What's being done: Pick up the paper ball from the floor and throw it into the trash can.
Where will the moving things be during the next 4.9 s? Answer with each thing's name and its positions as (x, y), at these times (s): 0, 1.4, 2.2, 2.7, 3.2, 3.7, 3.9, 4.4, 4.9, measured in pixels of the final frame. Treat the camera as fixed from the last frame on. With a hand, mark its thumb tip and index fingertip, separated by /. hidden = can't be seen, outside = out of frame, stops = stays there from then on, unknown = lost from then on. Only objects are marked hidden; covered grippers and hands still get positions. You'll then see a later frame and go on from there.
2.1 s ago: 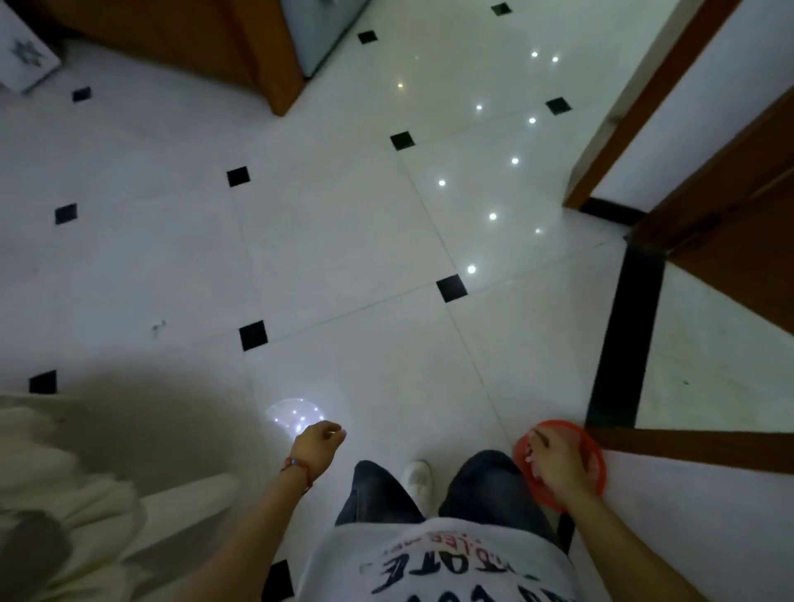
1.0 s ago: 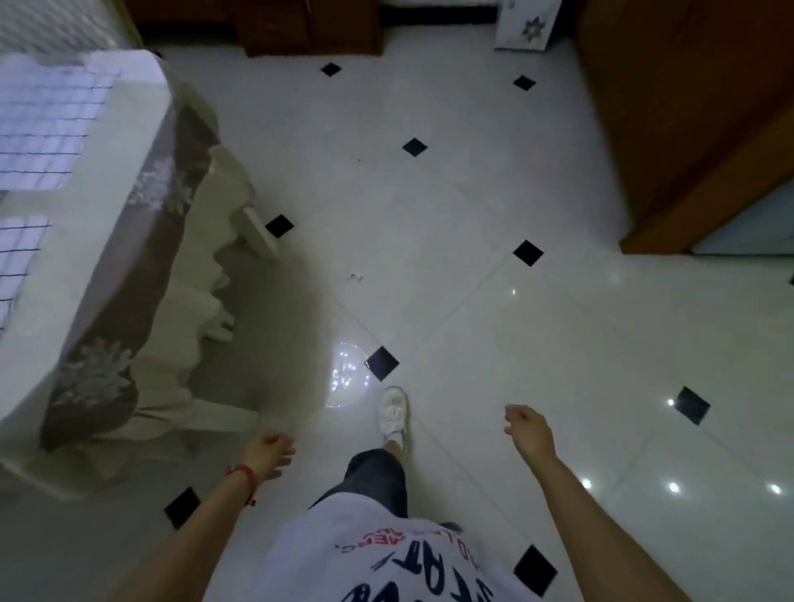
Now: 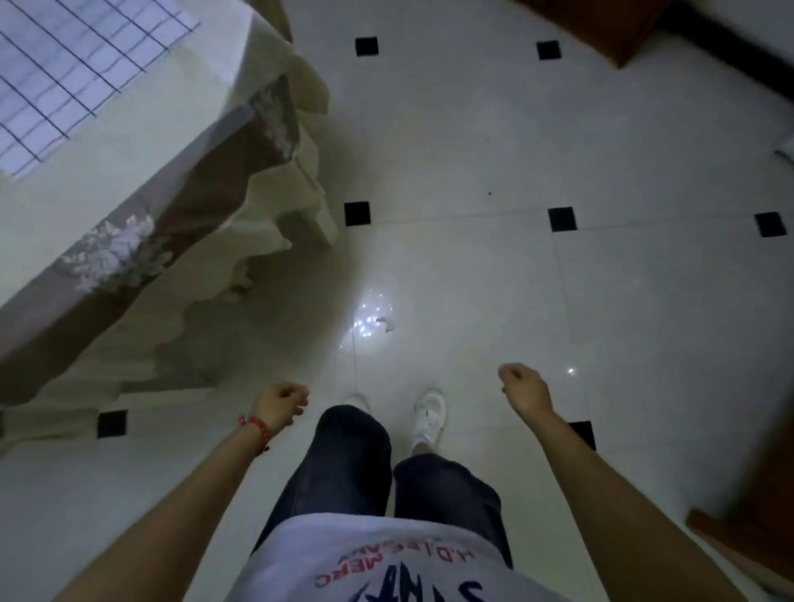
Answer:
crumpled white paper ball: (383, 325) (394, 332) (491, 294) (571, 242) (608, 114) outside outside outside outside
left hand: (305, 389)/(307, 392) (353, 364)/(354, 368) (371, 303)/(375, 306) (397, 231)/(398, 235) (431, 99)/(438, 101) outside/(410, 1) outside outside outside
right hand: (502, 367)/(497, 372) (397, 332)/(395, 329) (484, 290)/(484, 288) (571, 236)/(570, 231) (608, 104)/(603, 102) outside outside outside outside

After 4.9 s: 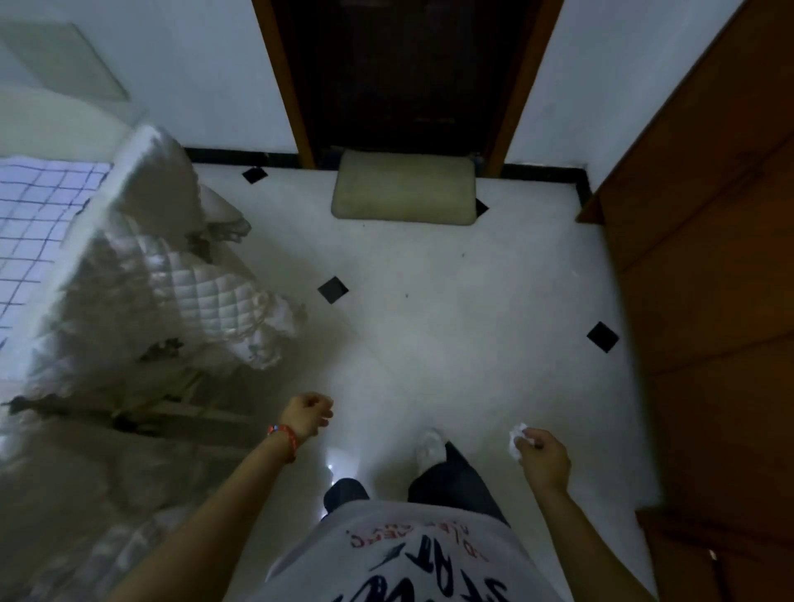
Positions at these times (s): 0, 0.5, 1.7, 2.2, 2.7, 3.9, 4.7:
crumpled white paper ball: (519, 439) (448, 235) (349, 165) (339, 223) (336, 254) (335, 112) (229, 22)
elongated crumpled white paper ball: hidden (294, 307) (294, 307) (294, 307) (295, 306) (269, 124) (141, 47)
left hand: (327, 399)/(332, 404) (315, 301)/(319, 307) (290, 224)/(290, 233) (293, 268)/(286, 277) (297, 302)/(294, 309) (277, 125)/(281, 123) (151, 50)/(157, 46)
right hand: (517, 437)/(516, 436) (444, 234)/(443, 236) (345, 164)/(346, 167) (336, 223)/(335, 224) (334, 255)/(332, 254) (332, 112)/(331, 114) (225, 20)/(225, 23)

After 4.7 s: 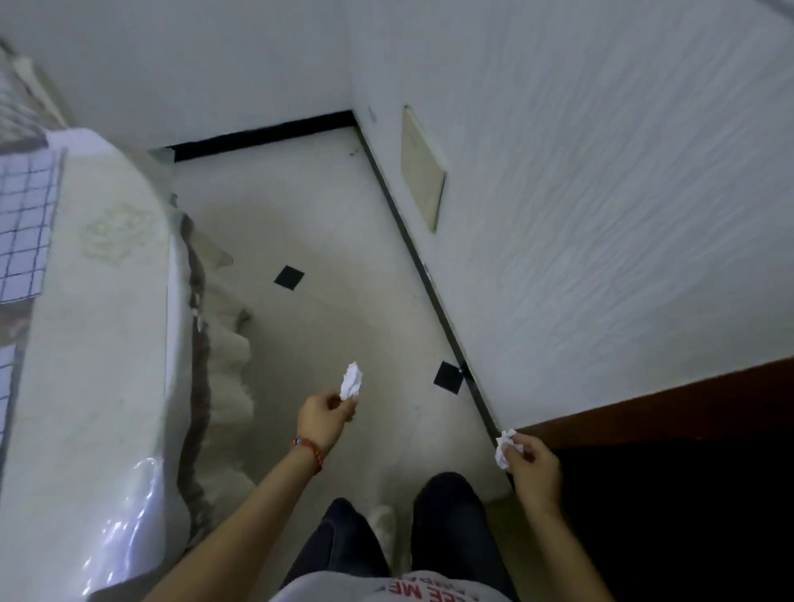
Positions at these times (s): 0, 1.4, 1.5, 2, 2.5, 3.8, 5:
crumpled white paper ball: (507, 448) (357, 140) (342, 121) (217, 67) (105, 59) outside outside
elongated crumpled white paper ball: (351, 381) (214, 105) (200, 98) (121, 105) outside outside outside
left hand: (355, 397)/(355, 413) (215, 92)/(216, 91) (202, 84)/(203, 82) (121, 78)/(126, 75) outside outside outside
right hand: (505, 444)/(504, 434) (332, 102)/(332, 97) (318, 82)/(317, 79) (186, 23)/(189, 24) (56, 15)/(52, 12) outside outside

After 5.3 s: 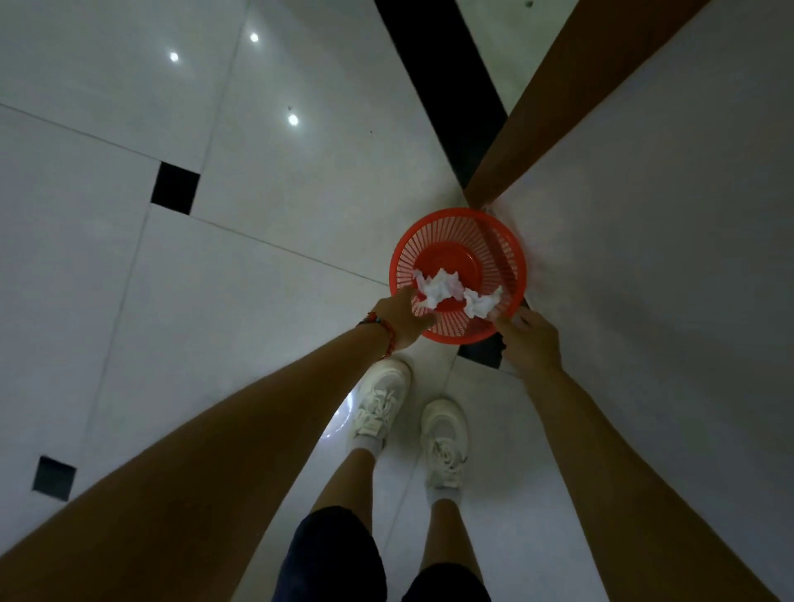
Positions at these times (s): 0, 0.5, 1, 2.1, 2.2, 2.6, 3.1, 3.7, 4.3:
crumpled white paper ball: (481, 302) (460, 299) (460, 299) hidden hidden hidden hidden hidden hidden
left hand: (439, 311)/(425, 292) (359, 381)/(350, 353) outside outside outside outside outside outside outside
right hand: (490, 305)/(488, 307) (595, 427)/(604, 403) unknown

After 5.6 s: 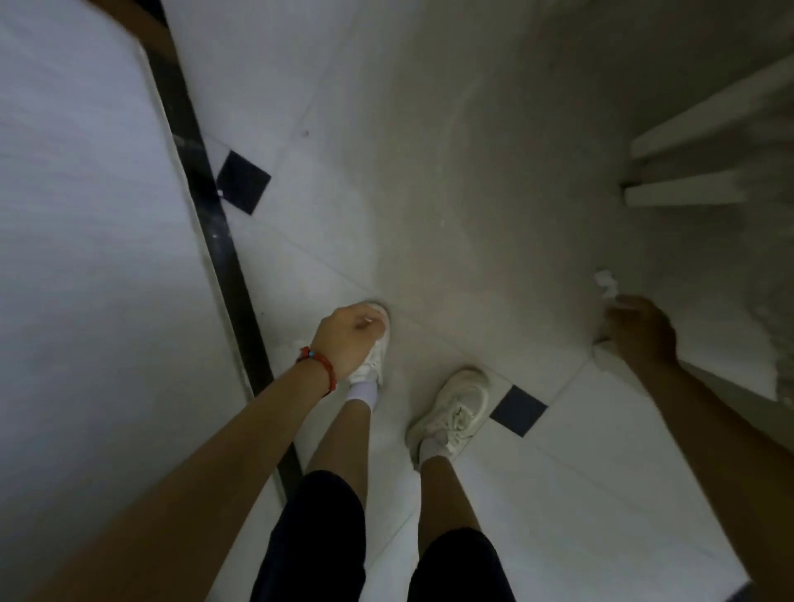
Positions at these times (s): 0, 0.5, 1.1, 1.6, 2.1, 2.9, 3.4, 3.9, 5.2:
small crumpled white paper ball: (605, 284) (600, 279) (486, 310) (452, 309) (518, 384) hidden outside outside outside
left hand: (383, 323)/(385, 326) (399, 323)/(406, 323) (382, 329)/(390, 332) (314, 330)/(323, 334) (171, 355)/(173, 369) unknown
right hand: (609, 304)/(611, 293) (598, 279)/(608, 269) (478, 311)/(478, 306) (441, 308)/(443, 308) (496, 374)/(489, 389) unknown

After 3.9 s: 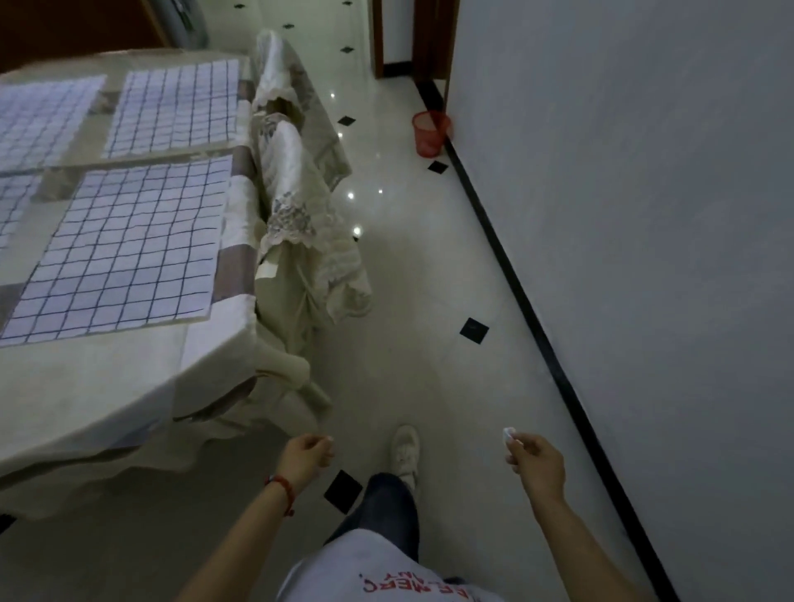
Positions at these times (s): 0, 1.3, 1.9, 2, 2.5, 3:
small crumpled white paper ball: (510, 436) (489, 114) (459, 62) (458, 63) (438, 27) (434, 34)
left hand: (329, 438)/(335, 448) (396, 143)/(400, 143) (379, 51)/(381, 51) (380, 46)/(382, 46) (369, 29)/(371, 32) (377, 21)/(376, 28)
right hand: (503, 432)/(505, 440) (486, 115)/(488, 114) (457, 65)/(456, 60) (455, 64)/(454, 62) (436, 26)/(436, 28) (434, 32)/(434, 36)

